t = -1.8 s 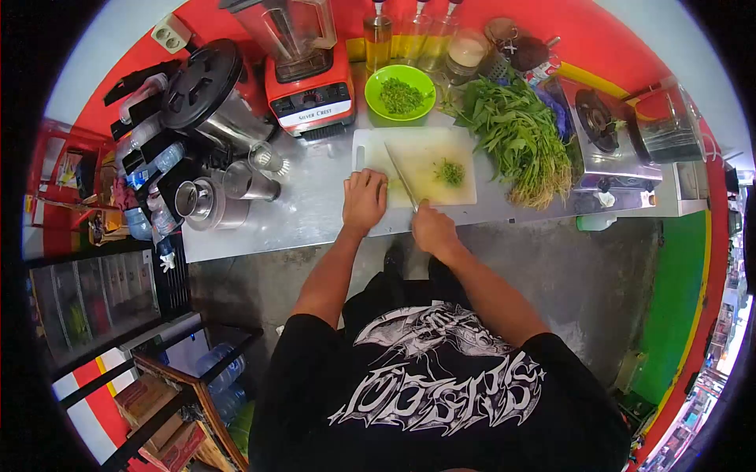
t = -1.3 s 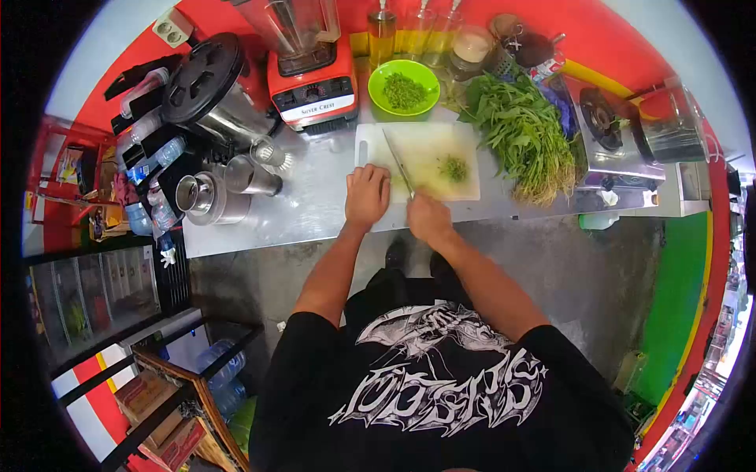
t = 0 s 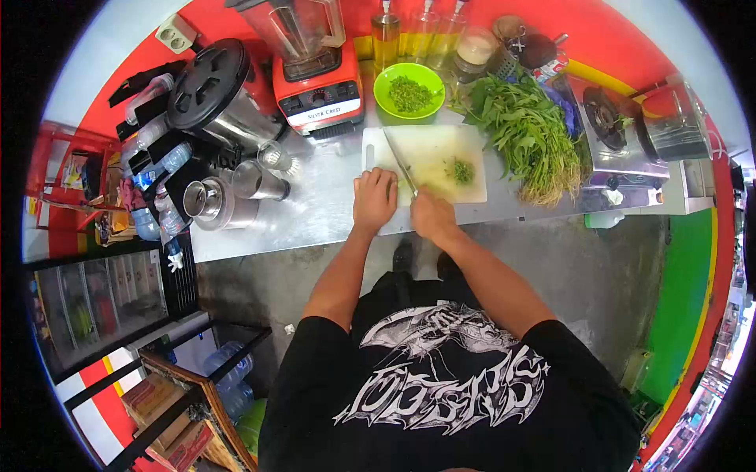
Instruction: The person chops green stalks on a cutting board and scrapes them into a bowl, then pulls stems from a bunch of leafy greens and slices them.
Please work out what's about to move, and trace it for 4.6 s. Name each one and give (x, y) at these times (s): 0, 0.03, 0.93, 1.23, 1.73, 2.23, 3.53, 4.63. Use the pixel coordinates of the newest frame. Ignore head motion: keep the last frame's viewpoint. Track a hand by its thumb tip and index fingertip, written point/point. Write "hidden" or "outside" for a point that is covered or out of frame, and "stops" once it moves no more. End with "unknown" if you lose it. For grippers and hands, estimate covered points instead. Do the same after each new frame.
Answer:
kitchen knife: (400, 163) (401, 162) (402, 170) (398, 170) (398, 172) (397, 174) (439, 165) (397, 172)
right hand: (419, 202)/(424, 199) (419, 200)/(424, 197) (418, 205)/(423, 203) (418, 207)/(423, 206) (418, 211)/(422, 208) (417, 215)/(421, 211) (440, 200)/(450, 196) (414, 210)/(417, 205)

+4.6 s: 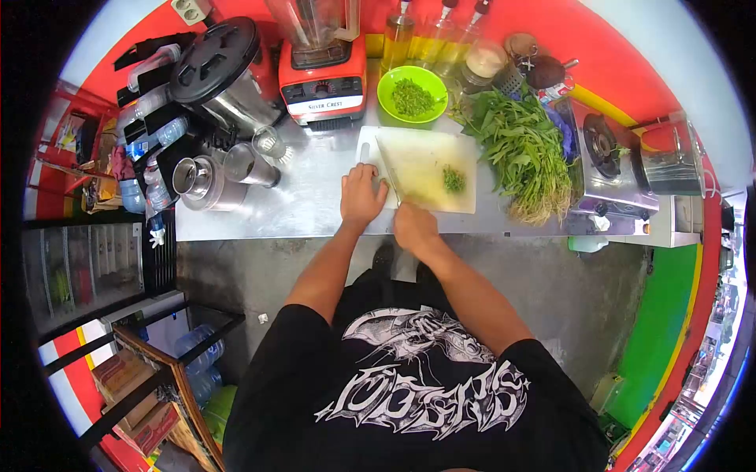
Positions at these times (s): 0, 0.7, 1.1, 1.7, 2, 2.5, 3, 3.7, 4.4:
kitchen knife: (390, 173) (386, 170) (388, 176) (386, 171) (385, 175) (383, 171) (387, 168) (449, 174) (456, 184)
right hand: (402, 213)/(406, 209) (401, 211)/(405, 206) (403, 220)/(406, 213) (402, 215)/(405, 210) (400, 218)/(404, 213) (398, 208)/(402, 209) (399, 206)/(404, 204) (448, 210)/(457, 210) (465, 216)/(474, 211)

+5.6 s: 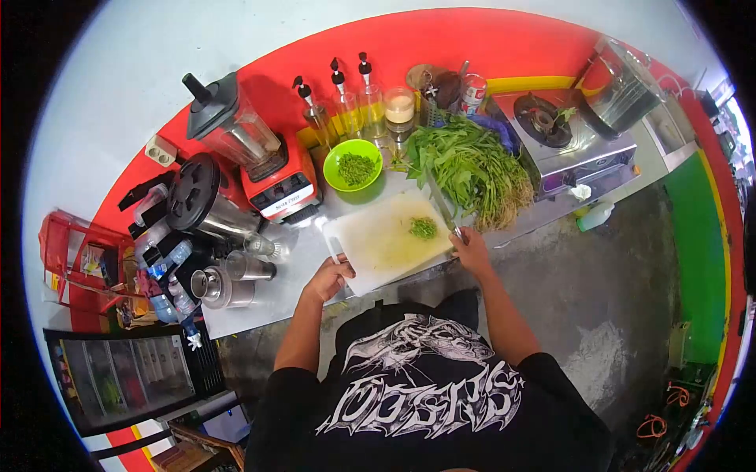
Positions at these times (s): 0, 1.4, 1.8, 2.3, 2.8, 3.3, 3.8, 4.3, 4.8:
kitchen knife: (443, 205) (378, 178) (380, 188) (375, 188) (368, 176) (362, 164) (373, 189) (359, 157) (352, 158)
white cutting board: (387, 240) (347, 230) (357, 230) (365, 225) (368, 222) (372, 220) (371, 222) (374, 223) (390, 220)
small pile of chopped green stalks: (423, 228) (350, 185) (355, 182) (363, 186) (363, 175) hidden hidden hidden hidden
left hand: (351, 269)/(356, 256) (375, 271)/(362, 260) (392, 259)/(374, 250) (397, 253)/(382, 243) (399, 250)/(384, 237) (398, 245)/(385, 233) (398, 247)/(385, 236) (397, 257)/(386, 243) (375, 253)/(386, 256)
right hand: (450, 232)/(453, 235) (410, 178)/(405, 171) (412, 177)/(404, 169) (405, 167)/(395, 163) (394, 160)/(384, 156) (385, 151)/(379, 147) (401, 173)/(391, 167) (386, 153)/(382, 148) (368, 153)/(370, 154)

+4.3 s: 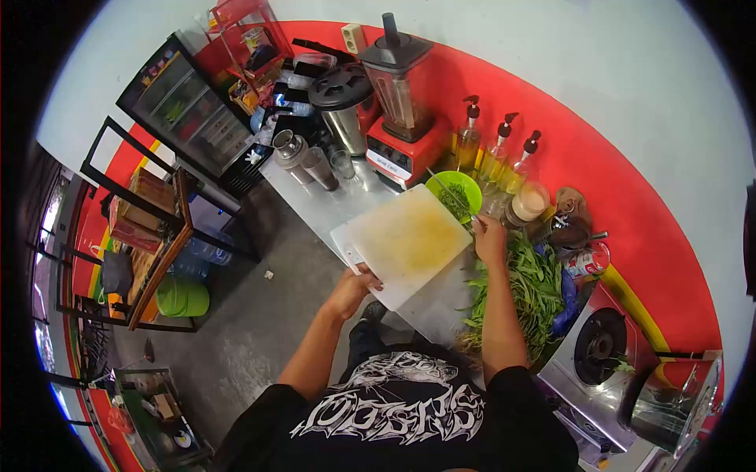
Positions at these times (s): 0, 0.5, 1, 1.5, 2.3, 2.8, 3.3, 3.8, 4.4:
kitchen knife: (456, 198) (452, 193) (454, 197) (462, 230) (461, 193) (455, 197) (480, 246) (452, 218) (475, 234)
left hand: (376, 280)/(385, 265) (367, 260)/(372, 270) (380, 246)/(383, 267) (374, 236)/(377, 255) (376, 254)/(379, 267) (378, 246)/(382, 261) (373, 235)/(378, 251) (373, 238)/(376, 259) (359, 238)/(364, 256)
right hand: (474, 219)/(478, 213) (464, 204)/(467, 206) (463, 209)/(469, 217) (473, 248)/(478, 255) (471, 221)/(476, 204) (476, 234)/(475, 212) (494, 272)/(495, 252) (488, 251)/(484, 231) (490, 251)/(488, 233)

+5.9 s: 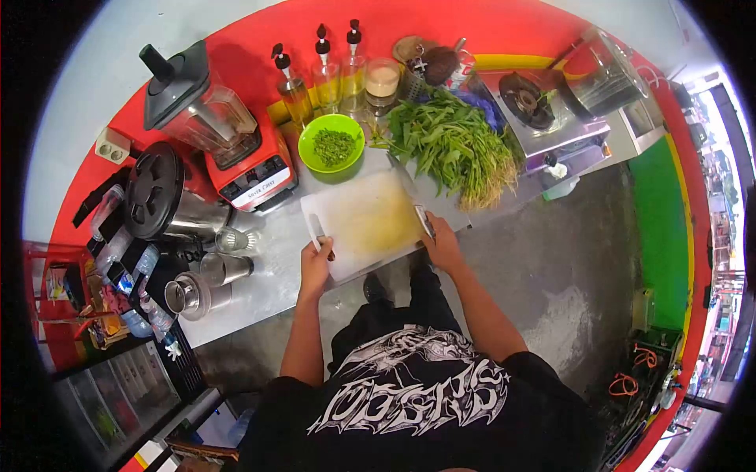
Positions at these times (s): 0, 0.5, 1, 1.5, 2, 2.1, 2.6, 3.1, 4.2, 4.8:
long leafy green stem: hidden hidden hidden hidden hidden hidden hidden (478, 149) (481, 127) (448, 98)
left hand: (330, 236)/(335, 243) (320, 254)/(320, 242) (382, 218)/(388, 211) (474, 177)/(474, 173) (471, 176)/(462, 169) (471, 178)/(460, 172) (483, 157)/(477, 156) (488, 159)/(485, 155) (486, 134)/(477, 131) (450, 116)/(448, 110)
right hand: (424, 231)/(428, 210) (413, 239)/(416, 213) (481, 218)/(481, 203) (511, 190)/(509, 180) (500, 165)/(495, 159) (496, 169)/(491, 162) (484, 170)/(481, 161) (482, 151)/(482, 145) (488, 133)/(486, 135) (490, 128)/(488, 126)

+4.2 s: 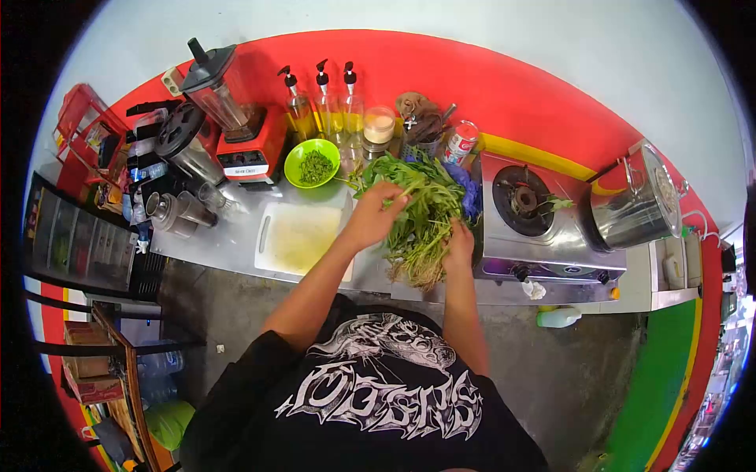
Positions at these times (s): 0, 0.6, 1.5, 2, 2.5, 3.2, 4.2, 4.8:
kitchen knife: (347, 215) (347, 215) (347, 215) (347, 215) (342, 231) (319, 234) (316, 231) (331, 226)
long leafy green stem: (408, 192) (355, 146) (271, 202) (235, 206) (249, 211) (268, 231) (267, 228) (263, 226)
left hand: (407, 200)/(404, 196) (347, 162)/(355, 158) (256, 219)/(259, 211) (229, 198)/(230, 192) (284, 225)/(288, 218) (296, 245)/(297, 240) (297, 244)/(301, 237) (295, 236)/(295, 229)
right hand: (452, 214)/(450, 216) (458, 210)/(463, 209) (286, 193)/(289, 187) (279, 213)/(283, 204) (328, 258)/(344, 250) (311, 257)/(321, 265) (307, 250)/(319, 258) (321, 251)/(334, 243)

